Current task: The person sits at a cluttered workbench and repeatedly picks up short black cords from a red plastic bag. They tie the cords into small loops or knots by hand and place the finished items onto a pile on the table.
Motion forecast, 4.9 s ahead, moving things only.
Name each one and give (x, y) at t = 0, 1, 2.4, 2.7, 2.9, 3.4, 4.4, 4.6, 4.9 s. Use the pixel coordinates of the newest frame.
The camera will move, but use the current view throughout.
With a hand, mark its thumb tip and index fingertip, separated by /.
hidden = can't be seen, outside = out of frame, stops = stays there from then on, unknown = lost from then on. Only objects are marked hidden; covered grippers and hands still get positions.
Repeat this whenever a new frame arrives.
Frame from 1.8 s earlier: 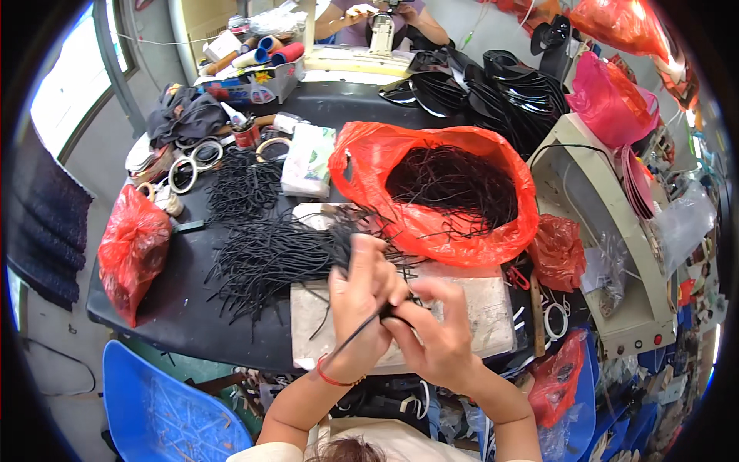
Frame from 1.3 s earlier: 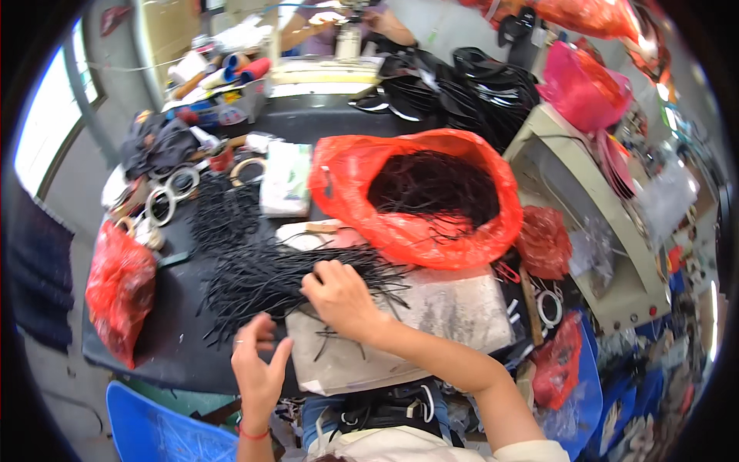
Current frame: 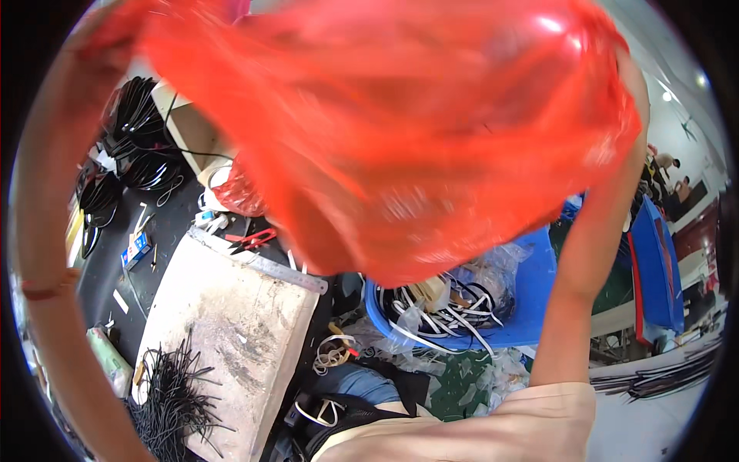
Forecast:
large open red plastic bag of cords: (398, 133) (471, 298) stops
large bundle of straight black cords: (171, 404) (172, 417) (179, 336) stops
short black cord: hidden hidden (179, 394) (201, 403) (205, 414) (189, 416) (201, 426) stops
left hand: (165, 10)/(203, 5) outside/(139, 454) (187, 421)/(163, 407) (199, 411)/(186, 394) (201, 429)/(210, 416) (200, 427)/(204, 414) (202, 434)/(208, 425) (208, 431)/(216, 423) (210, 432)/(216, 424)
right hand: (590, 38)/(576, 27) (233, 454)/(163, 442) (197, 369)/(179, 360) (213, 406)/(202, 402) (213, 411)/(197, 409) (201, 412)/(190, 409) (216, 419)/(198, 421) (218, 421)/(201, 421) (223, 418)/(206, 420)

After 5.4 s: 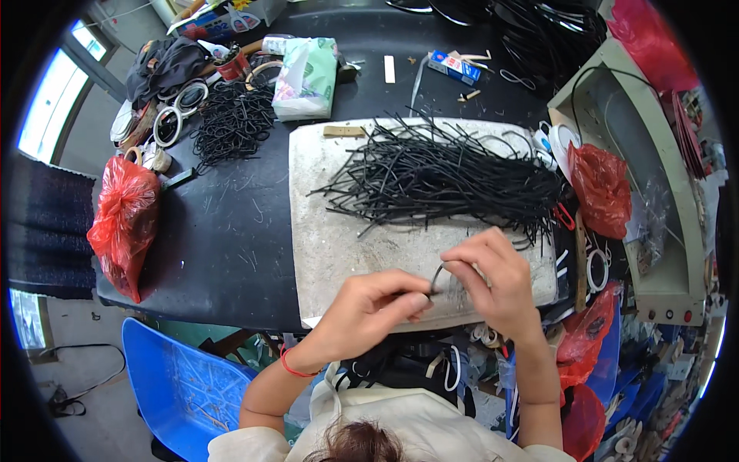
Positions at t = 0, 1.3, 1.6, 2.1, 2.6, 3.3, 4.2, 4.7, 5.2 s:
short black cord: (434, 283) (413, 288) (418, 293) (420, 290) (430, 293) (428, 295) (425, 282) (419, 262) (416, 262)
left hand: (422, 301)/(431, 292) (411, 298)/(397, 258) (418, 306)/(413, 269) (416, 303)/(417, 294) (424, 305)/(428, 288) (425, 307)/(422, 300) (420, 280)/(426, 284) (407, 264)/(414, 257) (409, 271)/(409, 267)
right hand: (448, 277)/(445, 268) (420, 286)/(425, 273) (427, 265)/(426, 270) (433, 262)/(430, 268) (432, 274)/(429, 280) (431, 284)/(434, 297) (434, 251)/(420, 259) (431, 271)/(430, 260) (428, 279)/(421, 267)

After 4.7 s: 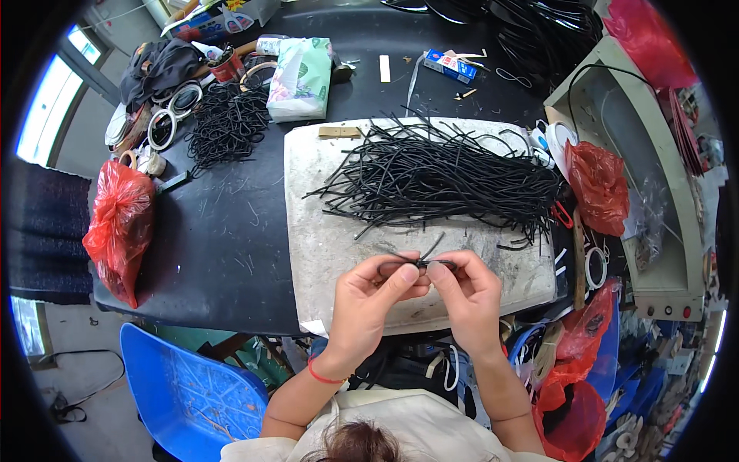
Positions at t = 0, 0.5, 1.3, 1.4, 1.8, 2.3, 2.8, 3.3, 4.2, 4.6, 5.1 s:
short black cord: (419, 263) (416, 264) (421, 292) (410, 272) (421, 278) (416, 283) (418, 285) stops
left hand: (407, 266)/(413, 258) (408, 272)/(409, 268) (413, 287)/(425, 285) (405, 271)/(416, 266) (421, 289)/(422, 282) (407, 292)/(409, 286) (407, 291)/(414, 278) (404, 297)/(403, 281) (391, 266)/(398, 261) (394, 251)/(405, 246) (401, 255)/(411, 258)
right hand: (431, 272)/(430, 261) (428, 281)/(421, 268) (431, 257)/(414, 268) (444, 249)/(427, 249) (428, 266)/(433, 280) (436, 269)/(430, 274) (426, 294)/(423, 287) (432, 286)/(429, 282) (446, 232)/(451, 215) (419, 260)/(411, 241) (426, 260)/(423, 245)

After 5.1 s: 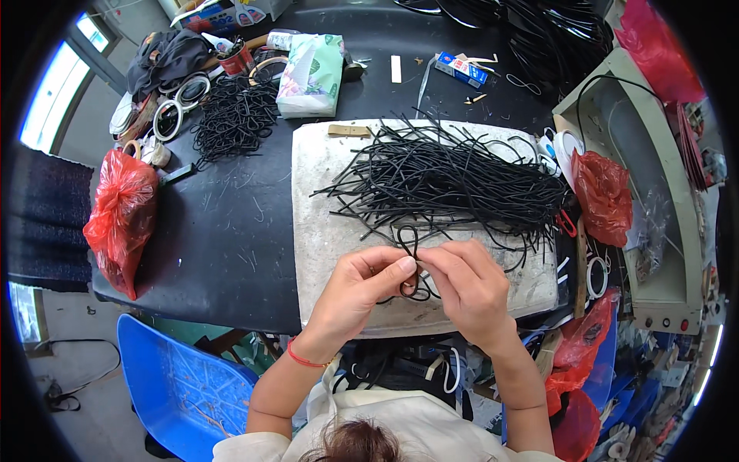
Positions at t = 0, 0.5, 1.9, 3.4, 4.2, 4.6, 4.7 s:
short black cord: (412, 256) (430, 275) (422, 269) (428, 298) (429, 310) stops
left hand: (406, 258)/(416, 261) (410, 282)/(418, 277) (415, 277)/(412, 263) (425, 310)/(424, 291) (420, 318)/(423, 304) (426, 315)/(426, 297) (428, 319)/(428, 300)
right hand: (431, 264)/(429, 250) (451, 259)/(449, 249) (428, 281)/(435, 274) (433, 275)/(437, 277) (452, 277)/(454, 286) (435, 293)/(435, 295) (436, 292)/(437, 296)

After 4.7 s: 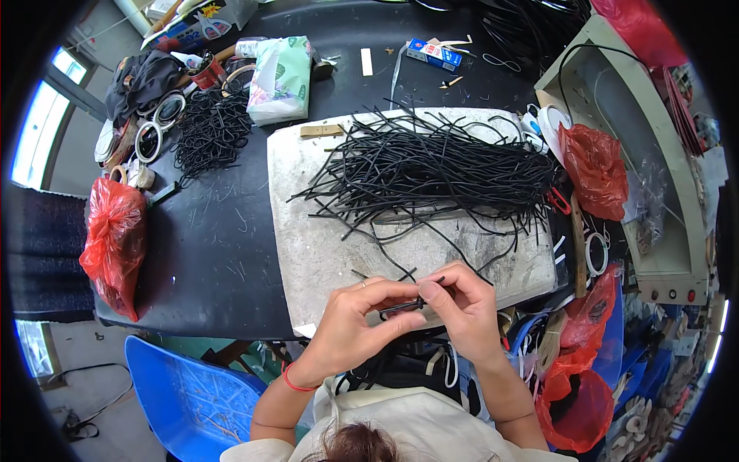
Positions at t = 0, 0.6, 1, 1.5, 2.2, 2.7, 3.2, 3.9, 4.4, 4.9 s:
short black cord: (416, 303) (418, 302) (419, 296) (409, 277) (403, 282) (416, 297) (408, 280) (399, 292) (387, 280) (387, 280)
short black cord: hidden hidden hidden hidden hidden hidden hidden (394, 258) (402, 276) (384, 251)
left hand: (418, 315)/(417, 295) (411, 315)/(409, 299) (414, 304)/(416, 299) (399, 286)/(398, 281) (396, 280)/(407, 270) (407, 297)/(416, 289) (402, 290)/(404, 272) (388, 305)/(385, 294) (376, 287)/(381, 262) (384, 268)/(397, 262)
right hand: (424, 286)/(426, 290) (427, 291)/(429, 295) (430, 287)/(435, 297) (419, 286)/(415, 282) (427, 267)/(422, 252) (427, 257)/(409, 270) (419, 271)/(421, 266) (422, 280)/(423, 267) (431, 279)/(421, 266) (415, 277)/(409, 256)

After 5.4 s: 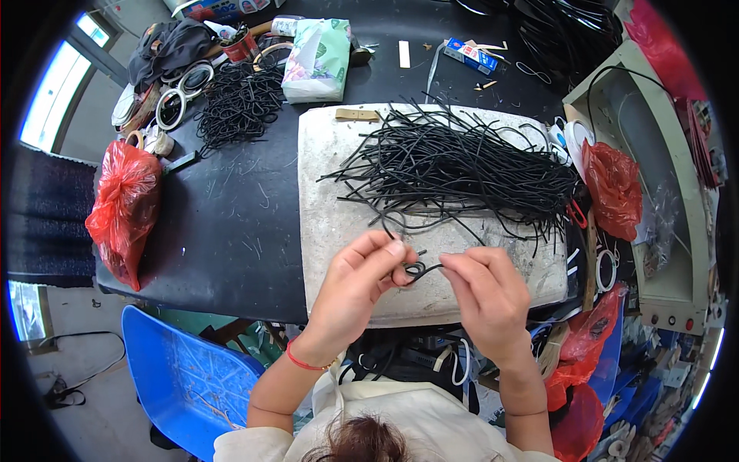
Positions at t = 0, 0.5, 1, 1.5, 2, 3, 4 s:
short black cord: (420, 271) (409, 260) (422, 272) (420, 266) (423, 264) (423, 300) (430, 276)
left hand: (394, 243)/(403, 248) (405, 270)/(409, 273) (411, 281)/(423, 263) (407, 273)/(412, 257) (416, 278)/(411, 263) (422, 306)/(419, 291) (420, 285)/(423, 277)
right hand: (450, 270)/(450, 254) (458, 281)/(453, 262) (434, 288)/(427, 274) (432, 298)/(415, 283) (429, 278)/(436, 273) (435, 275)/(433, 290) (442, 274)/(440, 275)

